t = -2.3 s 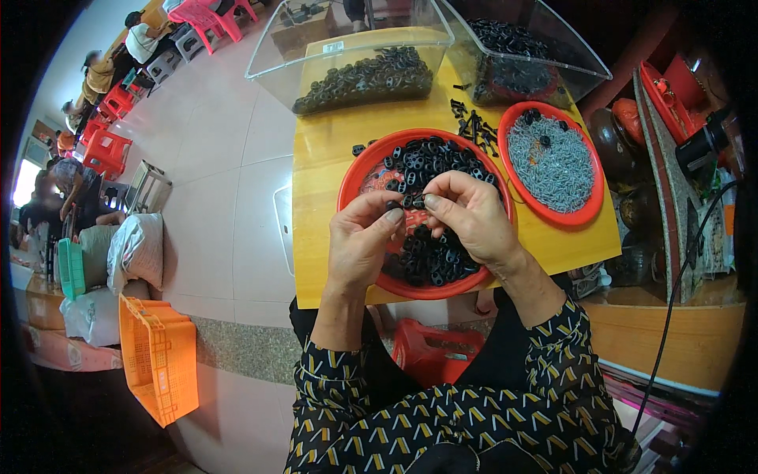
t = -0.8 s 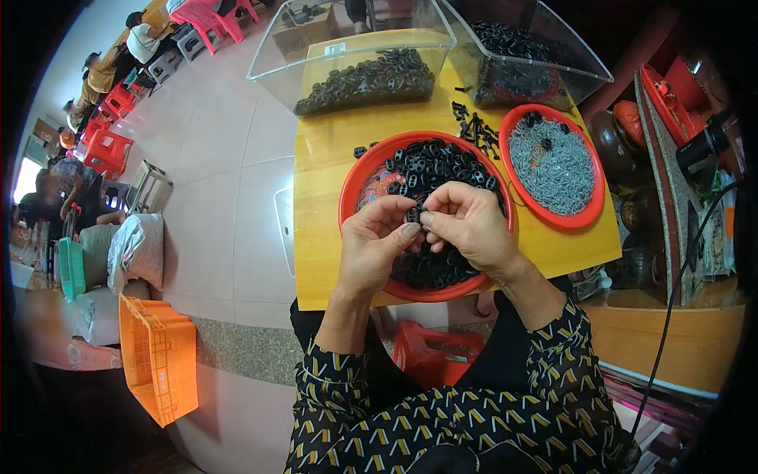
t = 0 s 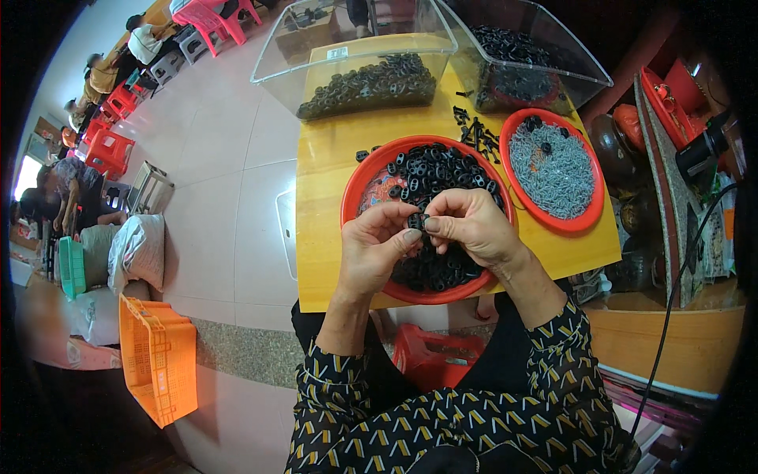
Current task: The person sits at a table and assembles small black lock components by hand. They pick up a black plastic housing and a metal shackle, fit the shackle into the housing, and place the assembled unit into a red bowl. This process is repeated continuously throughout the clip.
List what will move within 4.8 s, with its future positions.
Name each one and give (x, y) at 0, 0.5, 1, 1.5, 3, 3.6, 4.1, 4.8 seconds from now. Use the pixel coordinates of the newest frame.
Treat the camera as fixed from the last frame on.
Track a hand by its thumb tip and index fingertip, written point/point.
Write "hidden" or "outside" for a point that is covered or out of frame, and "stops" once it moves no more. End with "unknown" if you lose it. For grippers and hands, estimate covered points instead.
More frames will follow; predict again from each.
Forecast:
left hand: (419, 231)/(416, 210) (420, 240)/(418, 217) (423, 235)/(423, 214) (425, 237)/(422, 212) (374, 225)/(375, 217) (385, 225)/(383, 216) (380, 224)/(381, 217) (395, 218)/(391, 209)
right hand: (427, 223)/(427, 222) (432, 227)/(428, 222) (426, 223)/(424, 222) (435, 218)/(430, 219) (421, 246)/(415, 242) (420, 248)/(412, 239) (438, 208)/(437, 205) (453, 224)/(451, 217)

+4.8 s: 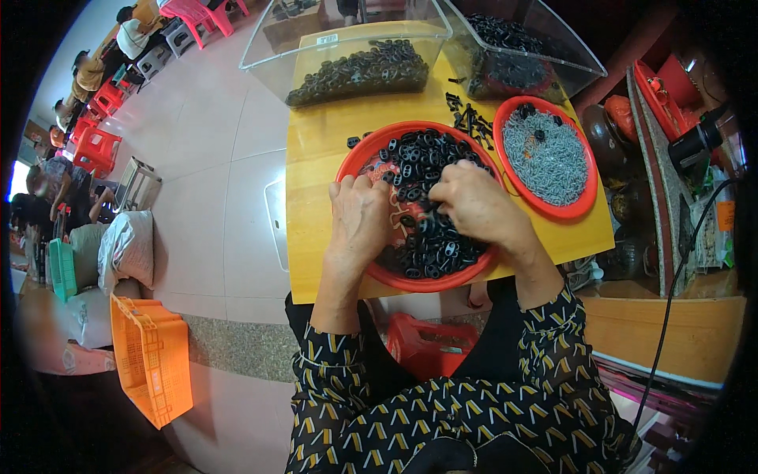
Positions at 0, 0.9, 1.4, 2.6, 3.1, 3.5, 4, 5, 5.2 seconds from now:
small black lock insert: hidden hidden hidden hidden hidden (433, 196) (416, 202) stops
left hand: (386, 205)/(383, 196) (376, 194)/(373, 189) (387, 195)/(383, 196) (413, 208)/(414, 202) (413, 211)/(413, 205) (393, 198)/(393, 194) (394, 200)/(393, 187) (403, 207)/(400, 195) (405, 207)/(404, 196)
right hand: (446, 211)/(443, 204) (431, 202)/(429, 201) (435, 206)/(432, 201) (418, 190)/(423, 178) (421, 205)/(417, 197) (434, 194)/(427, 194) (422, 198)/(416, 192) (418, 208)/(417, 205) (415, 205)/(414, 203)

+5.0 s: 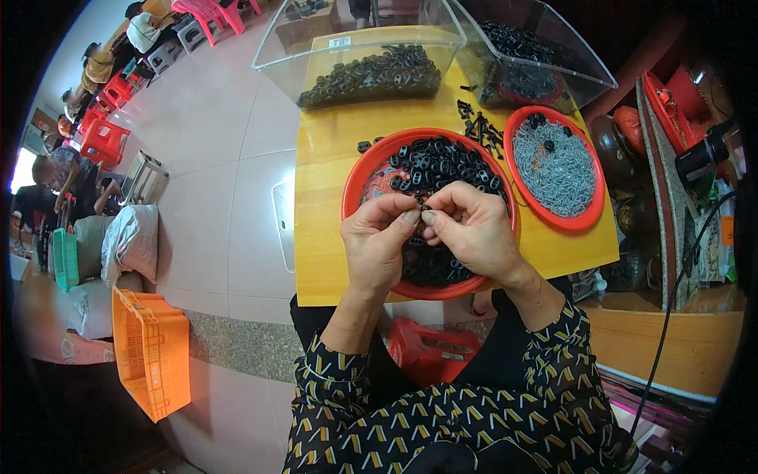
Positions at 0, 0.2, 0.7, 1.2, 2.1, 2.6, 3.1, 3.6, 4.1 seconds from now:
black oval plastic housing: hidden hidden hidden (416, 223) (416, 204) (418, 206) (414, 207) (422, 212) (425, 216)
small black lock insert: (425, 210) (424, 208) (460, 183) (455, 186) (438, 198) (433, 203) (440, 200) (436, 205) (431, 214)
small metal spring: (420, 209) (420, 209) (450, 181) hidden hidden hidden hidden hidden hidden
left hand: (414, 213)/(411, 202) (416, 213)/(416, 202) (395, 232)/(396, 222) (416, 231)/(414, 222) (412, 212)/(411, 191) (417, 212)/(419, 199) (416, 217)/(416, 196) (424, 223)/(423, 200) (424, 223)/(424, 201)
right hand: (428, 215)/(428, 211) (426, 212)/(425, 210) (459, 185)/(453, 175) (458, 185)/(455, 191) (446, 196)/(438, 193) (440, 199)/(432, 199) (446, 198)/(442, 199) (439, 204)/(438, 207) (437, 213)/(435, 214)

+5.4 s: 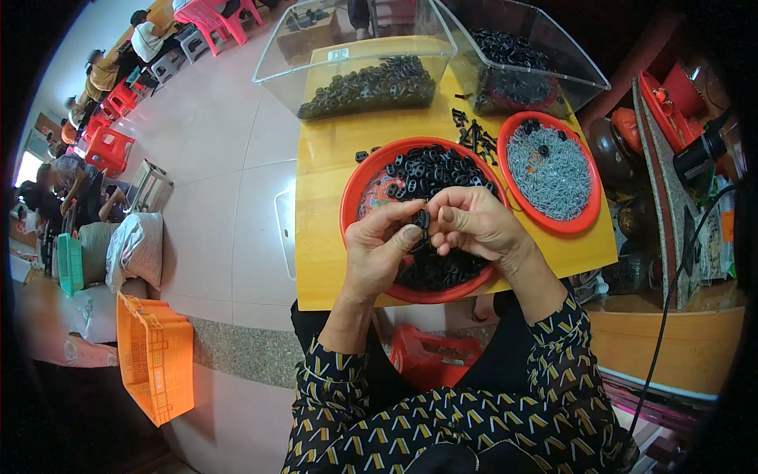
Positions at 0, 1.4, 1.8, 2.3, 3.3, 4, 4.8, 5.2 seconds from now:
left hand: (419, 230)/(420, 203) (357, 225)/(364, 214) (363, 229)/(368, 221) (378, 224)/(377, 214) (391, 209)/(391, 210) (381, 216)/(381, 218) (370, 203)/(376, 212) (385, 213)/(390, 211)
right hand: (442, 210)/(432, 214) (434, 219)/(424, 216) (429, 222)/(419, 220) (428, 215)/(423, 211) (395, 217)/(392, 228) (400, 222)/(402, 221) (396, 215)/(395, 211) (416, 209)/(413, 208)

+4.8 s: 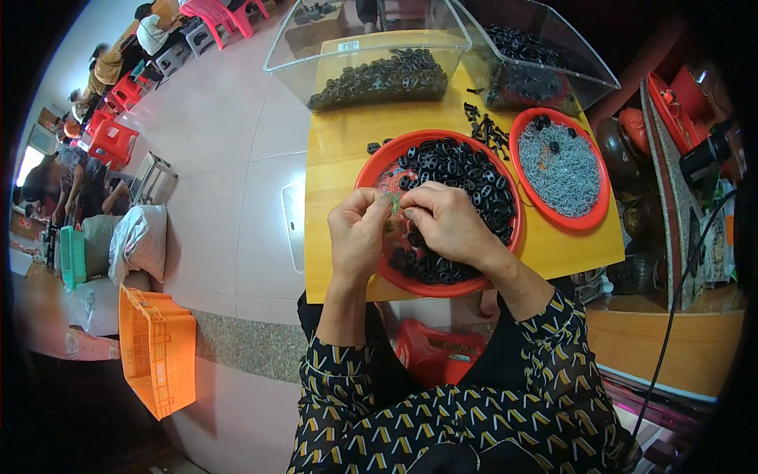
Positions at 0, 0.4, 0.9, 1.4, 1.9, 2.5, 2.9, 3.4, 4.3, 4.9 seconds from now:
small black lock insert: hidden (427, 196) (434, 206) (432, 207) (431, 210) (438, 198) (442, 200) (443, 194) (444, 191) (441, 205)
small metal spring: hidden (408, 206) (422, 207) (425, 208) (426, 210) (429, 198) (435, 198) (435, 194) (436, 191) (435, 205)
left hand: (383, 195)/(389, 204) (398, 204)/(404, 203) (414, 206)/(420, 207) (417, 207)/(422, 210) (420, 208)/(422, 213) (416, 207)/(416, 202) (414, 231)/(411, 218) (425, 218)/(424, 202) (416, 209)/(420, 192) (425, 216)/(424, 196)
right hand: (409, 208)/(408, 203) (430, 201)/(426, 200) (437, 208)/(432, 203) (435, 212)/(431, 211) (434, 214)/(430, 212) (441, 199)/(437, 199) (443, 202)/(440, 203) (449, 195)/(443, 193) (450, 191)/(446, 193) (443, 207)/(443, 206)

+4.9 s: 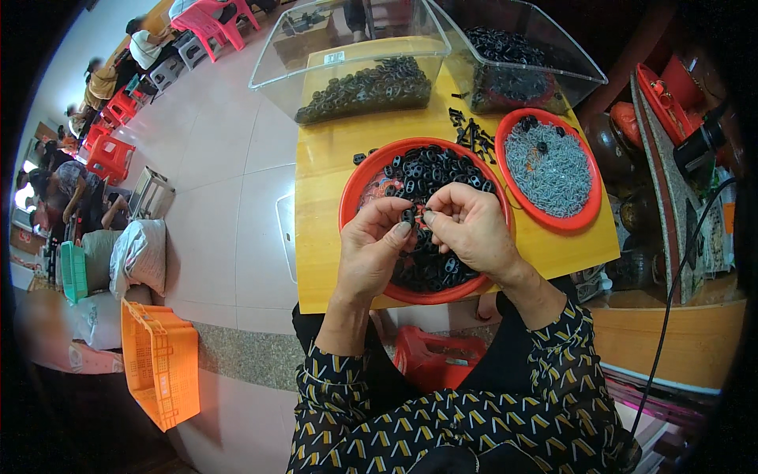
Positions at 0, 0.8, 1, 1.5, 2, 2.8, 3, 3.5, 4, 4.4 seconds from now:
black oval plastic housing: (409, 218) (418, 226) (420, 231) (423, 231) (415, 221) hidden hidden hidden hidden hidden
left hand: (409, 225)/(408, 205) (418, 235)/(418, 213) (420, 238)/(421, 218) (427, 241)/(426, 219) (415, 231)/(414, 205) (372, 246)/(379, 242) (373, 256)/(380, 253) (364, 227)/(367, 219) (375, 257)/(376, 254) (378, 245)/(377, 244)
right hand: (427, 215)/(428, 214) (429, 224)/(427, 218) (431, 231)/(426, 221) (428, 231)/(425, 221) (437, 215)/(428, 215) (462, 140)/(459, 143) (435, 213)/(427, 210) (420, 223)/(416, 219) (429, 218)/(428, 213) (428, 214)/(432, 210)

